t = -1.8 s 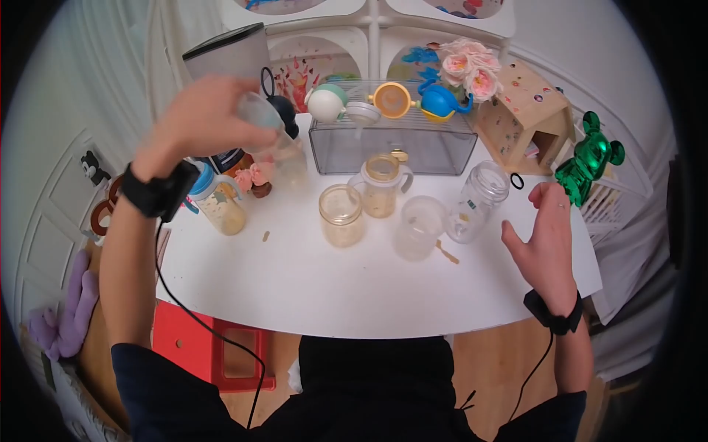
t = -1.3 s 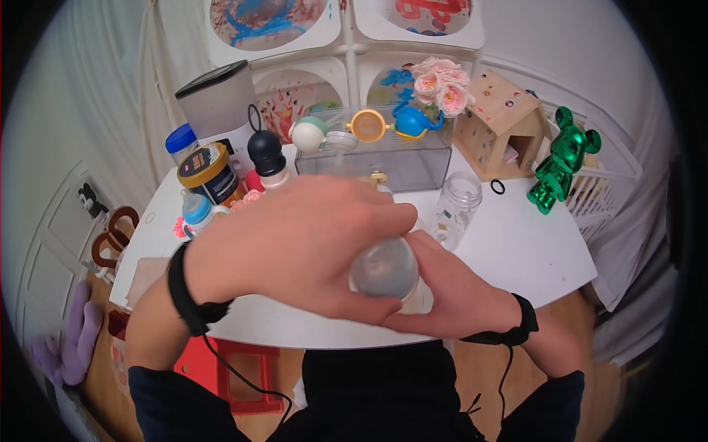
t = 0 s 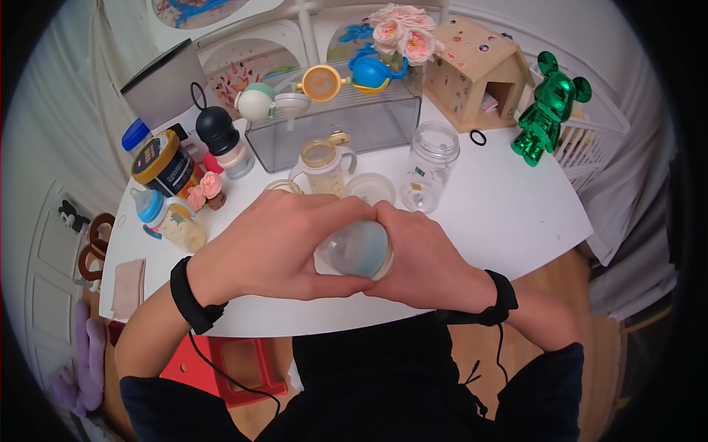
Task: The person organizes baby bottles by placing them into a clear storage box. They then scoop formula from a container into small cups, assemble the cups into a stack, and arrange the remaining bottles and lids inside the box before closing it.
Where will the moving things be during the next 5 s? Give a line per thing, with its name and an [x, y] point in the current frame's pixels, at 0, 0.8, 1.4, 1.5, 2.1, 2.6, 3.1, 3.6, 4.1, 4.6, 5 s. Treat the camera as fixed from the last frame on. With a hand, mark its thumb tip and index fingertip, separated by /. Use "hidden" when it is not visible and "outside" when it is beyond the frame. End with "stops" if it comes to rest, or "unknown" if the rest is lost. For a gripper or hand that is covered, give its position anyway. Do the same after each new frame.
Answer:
tall amber baby bottle: [385, 263] [364, 270] [345, 266] [348, 263] [347, 251] [363, 253] [327, 257] [306, 254] stops
clear domed cap with pale blue collar: [356, 249] [335, 253] [316, 252] [306, 248] [241, 189] stops
baby bottle with blue and white handles: [179, 227] [179, 227] [179, 227] [179, 227] [179, 227] [179, 227] [179, 227] [179, 227] [180, 232] [183, 238] [202, 294]
bright blue collar with nipple: [148, 204] [148, 204] [148, 204] [148, 204] [148, 204] [148, 204] [148, 204] [148, 204] [153, 202] [154, 206] [159, 266]
small pot of pink roses: [208, 192] [208, 192] [208, 192] [208, 192] [208, 192] [208, 192] [225, 215] [221, 201] stops
left hand: [357, 285]/[367, 220] [344, 252]/[308, 227] [309, 253]/[288, 214] [319, 263]/[309, 208] [255, 196]/[229, 189] [246, 198]/[238, 177] [223, 177]/[225, 157] [166, 209]/[152, 186] [169, 209]/[155, 189] [163, 226]/[157, 197] [176, 304]/[172, 247]
right hand: [360, 283]/[373, 233] [334, 285]/[352, 224] [316, 289]/[334, 226] [318, 291]/[336, 226] [326, 279]/[353, 219] [343, 284]/[360, 221] [322, 285]/[328, 224] [373, 315]/[394, 277] outside/[515, 349] [452, 428]/[477, 335] [327, 346]/[318, 285]

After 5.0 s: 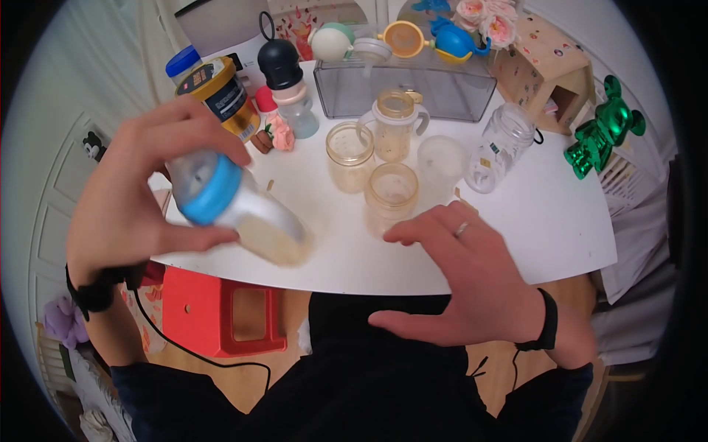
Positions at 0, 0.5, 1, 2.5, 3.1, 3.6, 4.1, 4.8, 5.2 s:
baby bottle with blue and white handles: [263, 227] [469, 219] [486, 203] [464, 178] [468, 208] [475, 213] [482, 211] [489, 186] [505, 176]
bright blue collar with nipple: [208, 186] [407, 166] [428, 141] [413, 131] [426, 146] [445, 148] [452, 147] [436, 143] [435, 140]
small pot of pink roses: [274, 135] hidden hidden hidden [274, 135] [250, 136] [248, 137] hidden hidden
left hand: [218, 237]/[230, 165] [395, 234]/[456, 144] [433, 204]/[442, 126] [486, 124]/[411, 128] [252, 138]/[263, 128] [239, 151]/[243, 138] [214, 146]/[221, 136] [389, 166]/[473, 136] [450, 194]/[426, 132]
right hand: [387, 309]/[397, 239] [438, 265]/[454, 186] [453, 233]/[483, 167] [441, 199]/[478, 144] [442, 238]/[473, 173] [448, 241]/[478, 179] [455, 239]/[485, 180] [458, 227]/[481, 162] [475, 206]/[524, 145]

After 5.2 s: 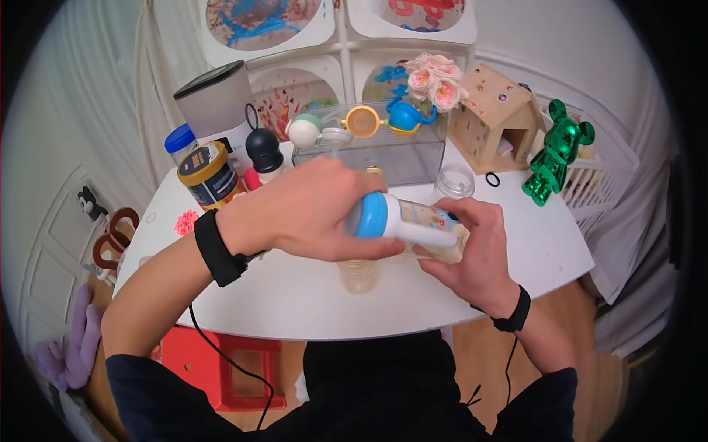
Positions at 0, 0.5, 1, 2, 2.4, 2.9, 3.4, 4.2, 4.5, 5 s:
baby bottle with blue and white handles: [426, 230] [428, 216] [426, 229] [414, 229] [404, 232] [431, 243] [508, 203] [491, 180] [493, 182] [484, 176]
bright blue collar with nipple: [368, 215] [368, 181] [375, 203] [359, 199] [324, 212] [264, 199] [266, 224] stops
short amber baby bottle: [324, 232] [324, 232] [324, 232] [324, 232] [324, 232] [324, 232] [324, 232] [324, 232] [317, 222] [311, 222]
left hand: [385, 250]/[368, 208] [386, 215]/[369, 170] [348, 228]/[383, 175] [345, 212]/[386, 164] [327, 242]/[341, 190] [285, 225]/[256, 199] [262, 246]/[250, 222] [308, 233]/[315, 193] [315, 242]/[315, 208] [317, 241]/[307, 209]
right hand: [421, 255]/[447, 202] [414, 242]/[456, 189] [414, 258]/[449, 178] [409, 269]/[427, 184] [404, 266]/[427, 182] [424, 278]/[458, 191] [490, 233]/[521, 185] [473, 211]/[479, 201] [475, 217]/[482, 203] [466, 212]/[474, 198]

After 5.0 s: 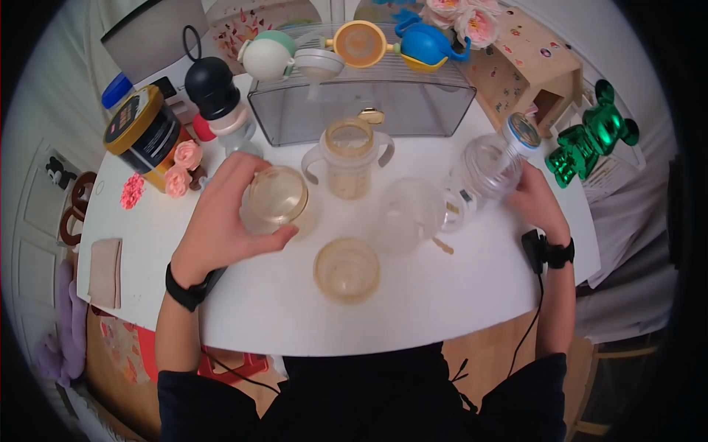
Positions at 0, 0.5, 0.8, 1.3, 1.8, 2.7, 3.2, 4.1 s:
tall amber baby bottle: [347, 270] [347, 270] [347, 270] [348, 218] [235, 158] [350, 143] [413, 188] [428, 195]
short amber baby bottle: [277, 200] [285, 211] [288, 214] [276, 217] [294, 243] stops
frosted white baby bottle: [406, 215] [406, 215] [406, 215] [406, 215] [406, 215] [406, 215] [406, 215] [404, 247]
left hand: [286, 229]/[269, 178] [297, 241]/[273, 189] [300, 248]/[276, 192] [279, 243]/[258, 165] [214, 182]/[190, 96] [359, 192]/[340, 47] [420, 231]/[427, 148] [418, 247]/[455, 162]
right hand: [490, 187]/[498, 167] [479, 308]/[509, 246] [351, 311]/[338, 256] [352, 286]/[398, 198] [370, 251]/[392, 190] [430, 263]/[456, 196] [423, 268]/[453, 193] [450, 280]/[474, 200]

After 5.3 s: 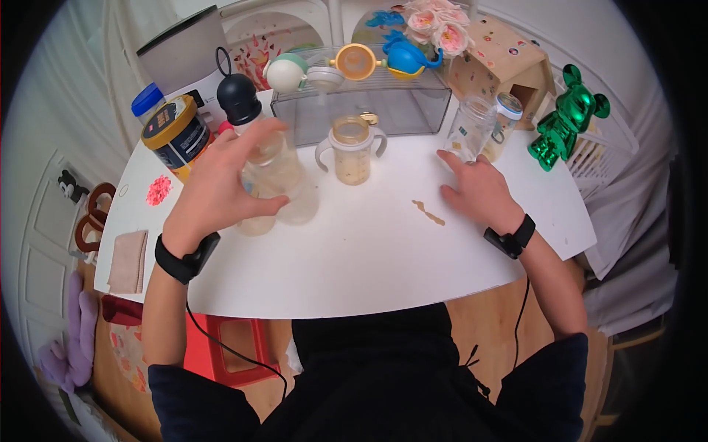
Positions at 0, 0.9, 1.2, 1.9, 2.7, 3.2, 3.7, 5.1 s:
tall amber baby bottle: [273, 164] [232, 158] stops
short amber baby bottle: [253, 217] [223, 219] [221, 216] [216, 211] stops
frosted white baby bottle: [295, 202] [257, 193] [255, 192] stops
amber bottle with white handles: [352, 149] [397, 170] [466, 179] [523, 169] [518, 168] stops
tall clear printed bottle: [468, 131] [469, 128] [469, 128] [469, 128] [468, 146] [468, 136] [442, 80] [329, 167]
clear storage box drawer with gold knob: [362, 114] [362, 114] [362, 114] [362, 114] [365, 120] [363, 140] [367, 146] [365, 151]
left hand: [276, 200]/[281, 128] [235, 187]/[218, 104] [288, 185]/[307, 121] [378, 160]/[377, 115] [373, 135]/[370, 120] [373, 149]/[373, 142] [365, 160]/[374, 147] [382, 228]/[375, 216]
right hand: [448, 188]/[443, 155] [420, 186]/[440, 186] [474, 199]/[491, 204] [534, 190]/[548, 184] [472, 137]/[495, 131] [496, 88]/[513, 110] [488, 34]/[468, 35] [344, 136]/[352, 143]

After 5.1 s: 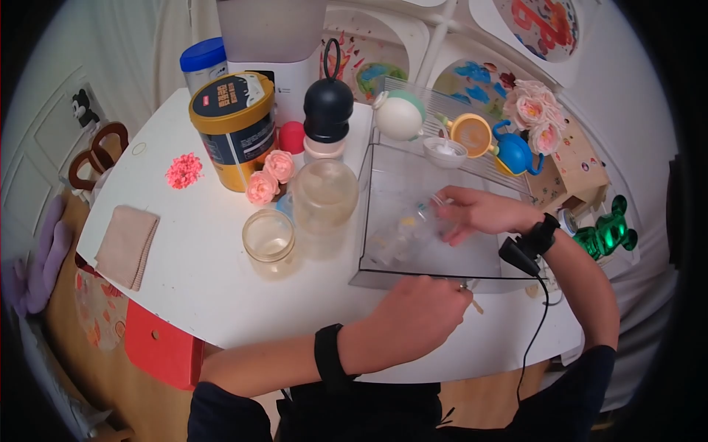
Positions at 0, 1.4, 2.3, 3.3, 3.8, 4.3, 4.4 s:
baby bottle with blue and white handles: [553, 233] [553, 233] [553, 233] [495, 223] [443, 234] [427, 224] [426, 223]
tall clear printed bottle: [407, 232] [384, 217] stops
left hand: [451, 321]/[448, 307] [327, 237]/[339, 160] [254, 258]/[251, 178] [344, 269]/[345, 251] [420, 289]/[437, 259] [420, 292]/[445, 257] [424, 293]/[450, 260]
right hand: [437, 209]/[432, 211] [560, 287]/[561, 278] [560, 252]/[577, 201] [519, 230]/[530, 192] [466, 213]/[459, 211] [447, 220]/[433, 199] [446, 225]/[433, 190]

